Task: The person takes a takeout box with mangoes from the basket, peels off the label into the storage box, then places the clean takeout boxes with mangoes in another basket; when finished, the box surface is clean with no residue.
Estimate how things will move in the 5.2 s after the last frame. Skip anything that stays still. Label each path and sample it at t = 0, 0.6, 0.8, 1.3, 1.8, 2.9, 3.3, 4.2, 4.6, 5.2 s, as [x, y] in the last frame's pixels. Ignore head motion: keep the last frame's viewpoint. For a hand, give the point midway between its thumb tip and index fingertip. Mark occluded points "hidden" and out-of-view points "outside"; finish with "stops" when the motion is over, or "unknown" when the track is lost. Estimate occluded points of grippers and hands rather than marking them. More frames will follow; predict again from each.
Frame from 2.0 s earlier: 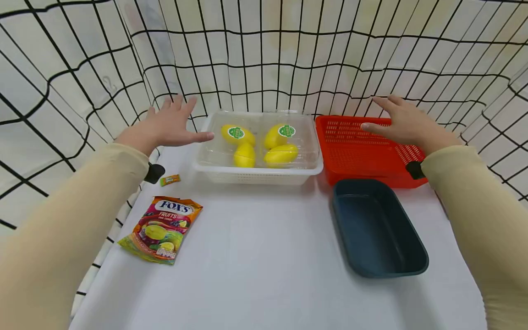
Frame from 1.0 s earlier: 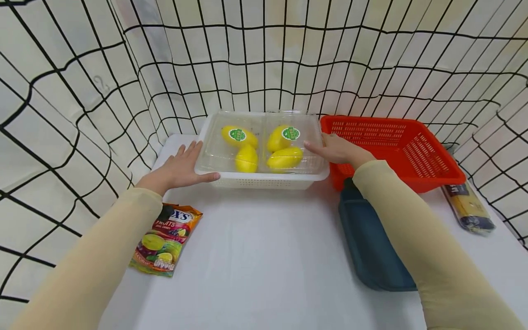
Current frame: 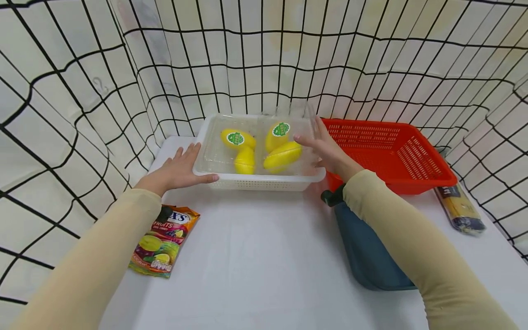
clear takeout box with two mangoes: [289, 143] [290, 142] [291, 143] [291, 132] [269, 210] [272, 239] [273, 240] [273, 242] stops
round green label sticker: [280, 129] [281, 129] [285, 131] [289, 117] [269, 196] [272, 228] [273, 228] [273, 230] [273, 231] [270, 233]
right hand: [296, 127] [295, 130] [300, 130] [312, 129] [297, 210] [293, 239] stops

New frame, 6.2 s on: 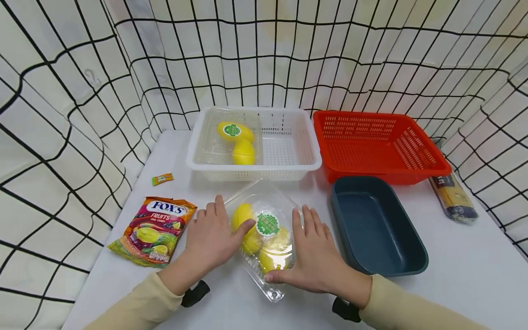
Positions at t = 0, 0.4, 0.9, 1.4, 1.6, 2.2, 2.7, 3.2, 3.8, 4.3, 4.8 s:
clear takeout box with two mangoes: [266, 237] [264, 236] [265, 229] [269, 228] stops
left hand: [226, 209] [227, 217] [229, 220] [237, 221] [240, 217] stops
right hand: [270, 239] [271, 234] [275, 224] [280, 220] [280, 217] [278, 215] [261, 218] [252, 226] [250, 220] [251, 223] [269, 222]

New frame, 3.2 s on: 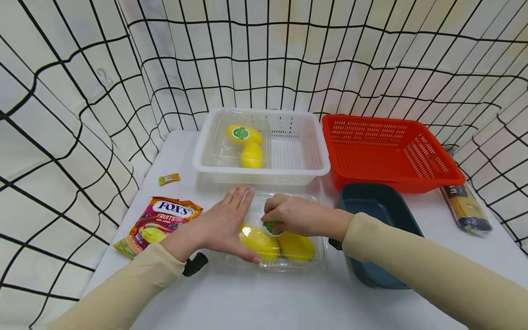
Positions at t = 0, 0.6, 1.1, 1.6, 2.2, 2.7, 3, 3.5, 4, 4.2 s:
round green label sticker: [274, 226] [275, 226] [274, 227] [278, 231] [334, 209] [361, 201] [356, 206] stops
right hand: [258, 230] [256, 225] [257, 227] [275, 228] [330, 212] [355, 197] [349, 203] stops

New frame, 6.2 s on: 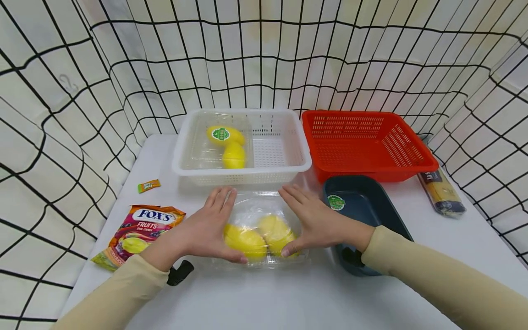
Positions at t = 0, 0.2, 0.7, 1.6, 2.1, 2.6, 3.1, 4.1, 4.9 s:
left hand: [232, 222] [232, 223] [231, 221] [233, 217] [231, 211] [229, 208] [241, 228] unknown
right hand: [270, 220] [269, 223] [267, 222] [271, 225] [275, 224] [277, 227] [273, 234] [277, 223] [281, 222]

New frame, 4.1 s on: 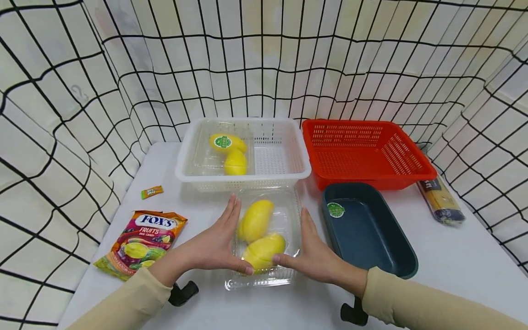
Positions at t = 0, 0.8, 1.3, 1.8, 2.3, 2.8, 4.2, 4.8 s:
clear takeout box with two mangoes: [264, 236] [264, 236] [265, 237] [268, 236] [272, 237] [276, 237] [359, 133] [350, 145]
right hand: [276, 229] [281, 228] [280, 228] [282, 228] [286, 229] [290, 228] [368, 125] [354, 138]

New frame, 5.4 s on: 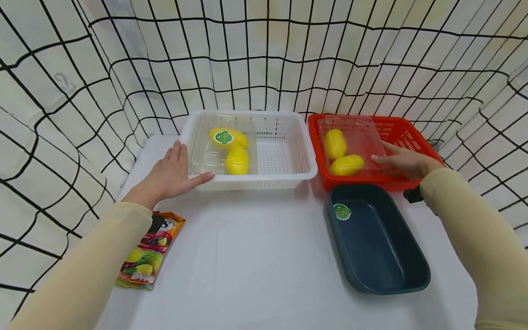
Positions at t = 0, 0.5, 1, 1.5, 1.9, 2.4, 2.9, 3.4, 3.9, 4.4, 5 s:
right hand: [362, 149] [360, 154] [361, 152] [361, 157] [359, 158] [357, 156] [356, 160] [360, 160] [356, 161] [359, 159] [362, 127]

